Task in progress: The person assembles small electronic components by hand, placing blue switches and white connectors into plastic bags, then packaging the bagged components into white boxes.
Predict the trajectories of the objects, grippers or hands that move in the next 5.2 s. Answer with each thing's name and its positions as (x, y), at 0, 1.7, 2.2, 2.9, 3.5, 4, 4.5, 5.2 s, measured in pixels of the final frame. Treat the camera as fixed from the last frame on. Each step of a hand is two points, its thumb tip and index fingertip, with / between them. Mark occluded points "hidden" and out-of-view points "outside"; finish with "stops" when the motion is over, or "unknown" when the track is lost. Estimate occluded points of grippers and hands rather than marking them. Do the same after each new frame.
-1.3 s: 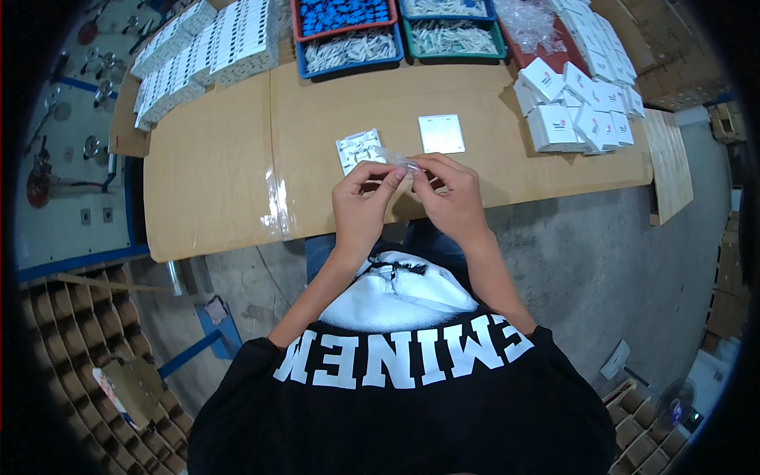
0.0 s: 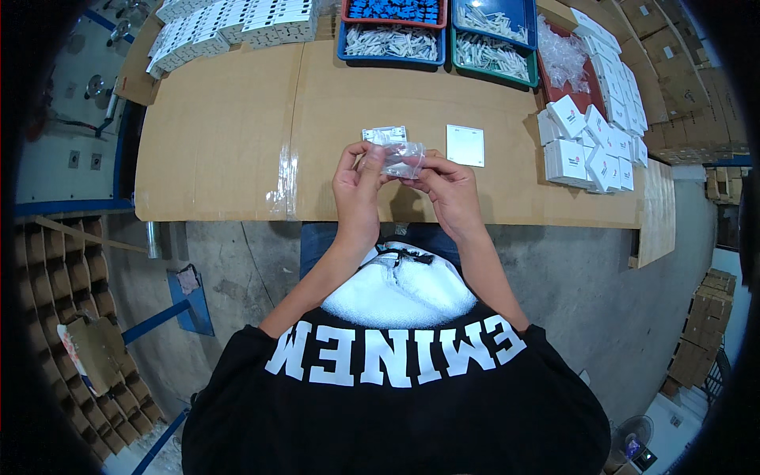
small clear plastic bag: (401, 160) (362, 172) (359, 169) (365, 167) (348, 168) (347, 170) (344, 169) (375, 186)
small white connector: hidden hidden hidden hidden hidden (504, 26) (428, 107) (384, 158)
left hand: (373, 150)/(378, 148) (370, 174)/(365, 159) (371, 171)/(363, 155) (378, 174)/(367, 148) (359, 169)/(353, 151) (356, 170)/(352, 154) (321, 143)/(362, 145) (363, 156)/(396, 164)
right hand: (417, 169)/(411, 159) (478, 65)/(488, 56) (497, 50)/(500, 48) (379, 155)/(381, 150) (491, 38)/(493, 37) (500, 28)/(502, 27) (439, 105)/(438, 98) (381, 162)/(382, 164)

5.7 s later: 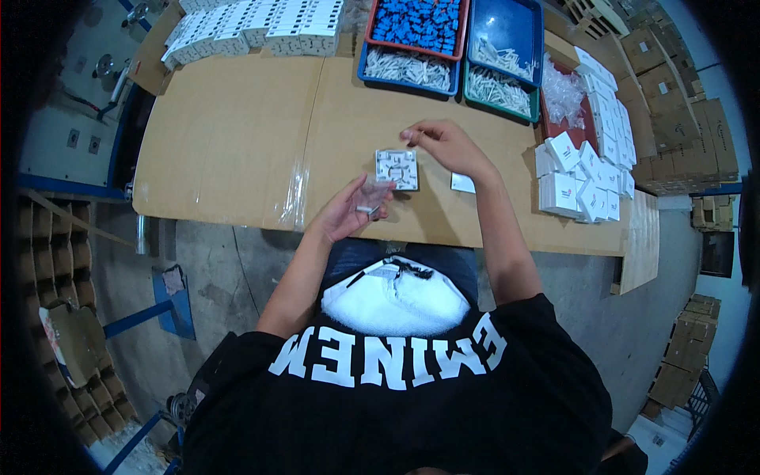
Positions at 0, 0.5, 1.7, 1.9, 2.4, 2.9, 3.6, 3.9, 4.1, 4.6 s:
small white connector: hidden hidden hidden hidden hidden (511, 94) (395, 176) (378, 180) hidden hidden
right hand: (409, 133)/(404, 138) (409, 77)/(405, 73) (380, 180)/(375, 176) (385, 166)/(378, 158) (500, 94)/(500, 91) (499, 90)/(499, 85) (388, 185)/(385, 179) (382, 186)/(382, 184) (368, 187)/(370, 190) (388, 159)/(383, 155)

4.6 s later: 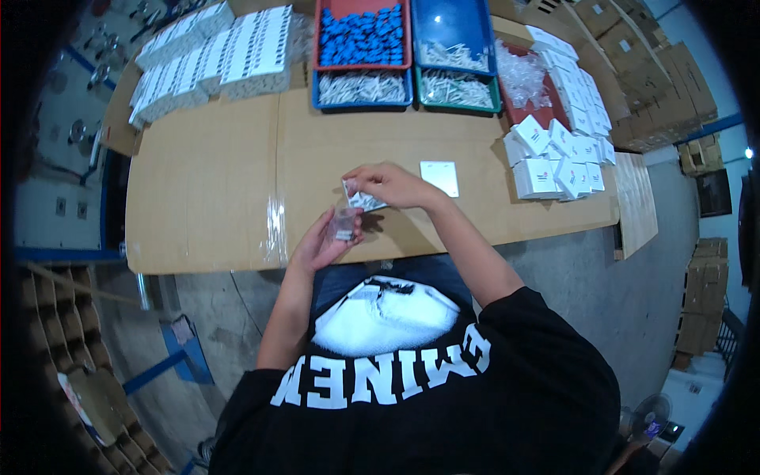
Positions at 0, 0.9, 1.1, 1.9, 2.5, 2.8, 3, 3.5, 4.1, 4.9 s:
small clear plastic bag: (344, 222) (341, 227) (342, 228) (345, 221) (358, 214) (364, 199) (364, 210) (366, 210) (369, 215) (367, 218)
small white connector: hidden hidden (442, 55) (355, 195) hidden hidden hidden hidden hidden hidden
left hand: (330, 208)/(358, 210) (323, 206)/(357, 214) (325, 207)/(360, 214) (333, 203)/(356, 204) (352, 201)/(371, 205) (355, 202)/(363, 201) (353, 202)/(357, 197) (353, 201)/(353, 194) (360, 206)/(360, 200) (352, 205)/(365, 201)
right hand: (353, 183)/(350, 180) (438, 55)/(437, 52) (441, 54)/(442, 51) (349, 203)/(348, 198) (372, 214)/(370, 208) (379, 209)/(374, 198) (377, 213)/(375, 202) (382, 206)/(378, 198) (378, 208)/(377, 202) (384, 213)/(381, 207)

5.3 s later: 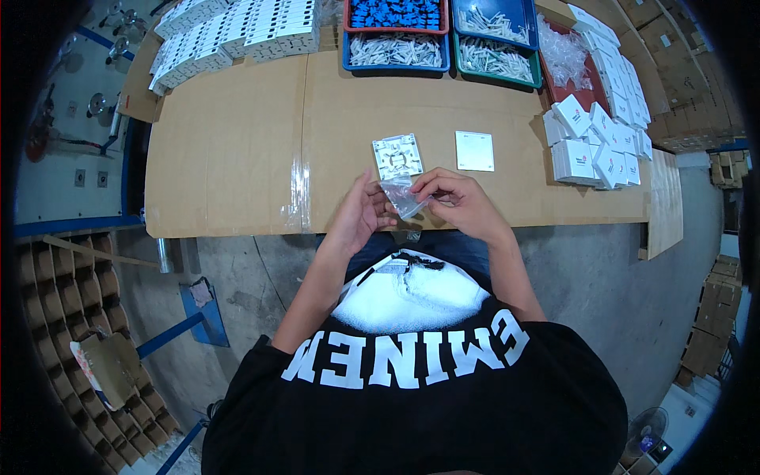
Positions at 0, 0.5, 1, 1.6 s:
small clear plastic bag: (404, 196) (402, 193) (402, 172) (399, 159)
left hand: (377, 173)/(399, 184) (389, 171)/(400, 175) (390, 173)/(392, 162) (389, 167)/(386, 156)
right hand: (430, 205)/(421, 202) (424, 184)/(419, 187) (412, 185)/(407, 163) (411, 159)/(413, 152)

